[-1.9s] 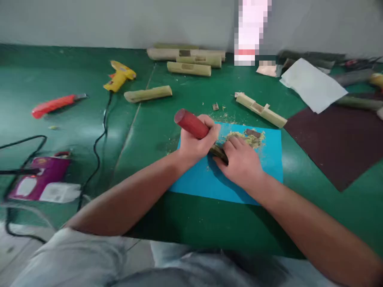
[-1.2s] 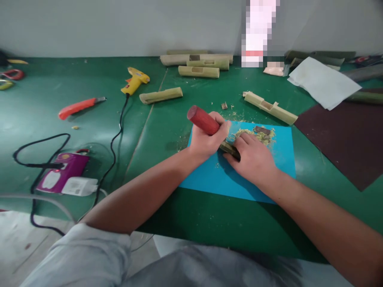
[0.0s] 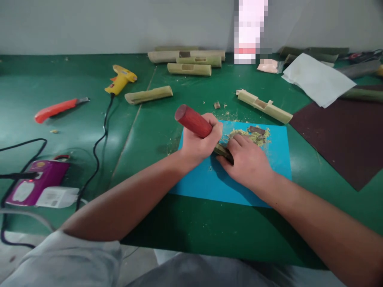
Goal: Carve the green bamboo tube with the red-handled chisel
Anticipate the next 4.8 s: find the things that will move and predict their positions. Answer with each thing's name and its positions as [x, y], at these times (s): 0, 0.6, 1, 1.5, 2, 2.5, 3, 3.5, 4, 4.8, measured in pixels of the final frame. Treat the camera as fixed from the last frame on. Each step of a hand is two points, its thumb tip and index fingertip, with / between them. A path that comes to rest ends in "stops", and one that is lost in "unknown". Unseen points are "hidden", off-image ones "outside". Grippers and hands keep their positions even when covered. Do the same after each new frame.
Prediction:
red-handled chisel: [197, 125] [192, 120] [197, 122] [184, 121] [198, 125] [196, 123] [189, 122] [200, 123] [192, 122] [200, 127]
left hand: [224, 123]/[214, 137] [222, 113]/[213, 134] [225, 118]/[216, 135] [220, 120]/[210, 138] [228, 123]/[213, 139] [224, 121]/[217, 137] [221, 122]/[209, 139] [227, 123]/[216, 136] [220, 121]/[212, 137] [223, 129]/[209, 142]

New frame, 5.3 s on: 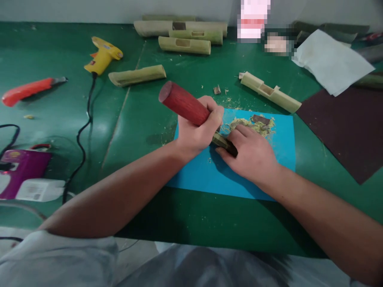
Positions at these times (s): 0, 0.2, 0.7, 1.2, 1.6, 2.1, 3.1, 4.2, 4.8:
red-handled chisel: [191, 108] [196, 109] [194, 108] [195, 111] [193, 111] [194, 113] [183, 117] [191, 116] [190, 117]

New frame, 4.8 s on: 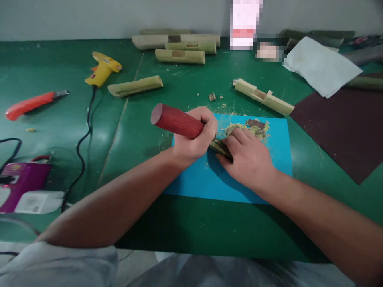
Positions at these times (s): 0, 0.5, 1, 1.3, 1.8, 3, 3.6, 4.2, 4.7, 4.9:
red-handled chisel: [185, 125] [184, 118] [184, 125] [185, 126] [181, 126] [195, 123] [185, 117] [185, 119] [189, 120] [190, 119]
left hand: [216, 121]/[211, 134] [215, 121]/[206, 138] [216, 120]/[210, 135] [218, 123]/[210, 137] [210, 118]/[210, 131] [224, 118]/[217, 132] [213, 116]/[206, 135] [218, 111]/[209, 132] [220, 115]/[212, 133] [220, 116]/[210, 134]
right hand: [219, 152]/[223, 147] [214, 156]/[216, 153] [216, 155]/[220, 153] [217, 155]/[220, 154] [216, 155]/[221, 153] [218, 150]/[222, 151] [212, 153]/[216, 153] stops

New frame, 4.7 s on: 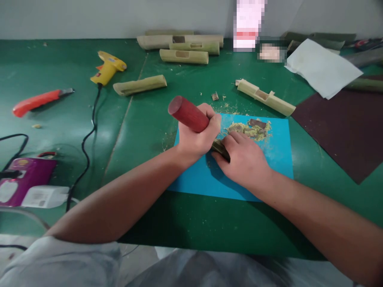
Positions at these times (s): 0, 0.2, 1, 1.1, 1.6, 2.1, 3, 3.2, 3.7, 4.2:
red-handled chisel: [193, 118] [194, 117] [192, 117] [195, 117] [186, 113] [190, 116] [190, 115] [194, 114] [189, 115] [186, 110]
left hand: [224, 114]/[215, 132] [223, 115]/[213, 132] [222, 114]/[215, 132] [225, 114]/[213, 133] [219, 109]/[209, 126] [223, 110]/[213, 130] [222, 109]/[214, 128] [227, 113]/[214, 131] [214, 117]/[206, 134] [202, 107]/[215, 128]

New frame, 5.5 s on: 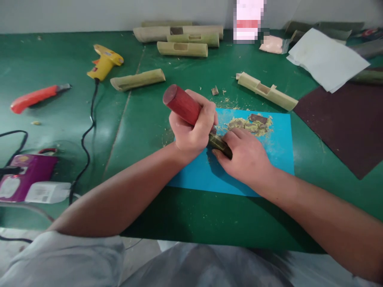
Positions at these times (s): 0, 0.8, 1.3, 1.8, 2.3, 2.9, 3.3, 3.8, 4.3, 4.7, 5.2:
red-handled chisel: [189, 110] [190, 109] [185, 111] [175, 104] [185, 109] [177, 100] [181, 101] [183, 103] [187, 107] [182, 102] [182, 105]
left hand: [213, 100]/[212, 117] [215, 100]/[213, 119] [213, 105]/[209, 125] [196, 94]/[195, 116] [210, 101]/[207, 121] [194, 86]/[194, 112] [204, 92]/[203, 113] [207, 94]/[204, 115] [214, 98]/[208, 122] [207, 95]/[197, 120] [206, 93]/[203, 116]

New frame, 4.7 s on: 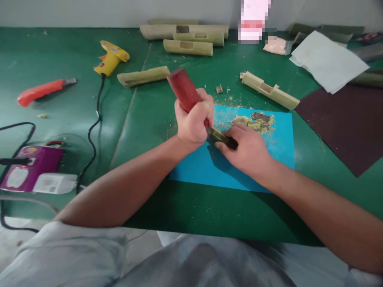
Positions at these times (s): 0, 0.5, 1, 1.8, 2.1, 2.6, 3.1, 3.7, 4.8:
red-handled chisel: [189, 97] [188, 100] [188, 101] [187, 101] [188, 101] [196, 105] [191, 101] [185, 106] [187, 105]
left hand: [213, 91]/[202, 116] [212, 89]/[208, 111] [210, 90]/[207, 110] [211, 97]/[205, 118] [213, 92]/[208, 112] [219, 101]/[215, 121] [215, 89]/[211, 110] [213, 90]/[207, 115] [211, 98]/[211, 117]

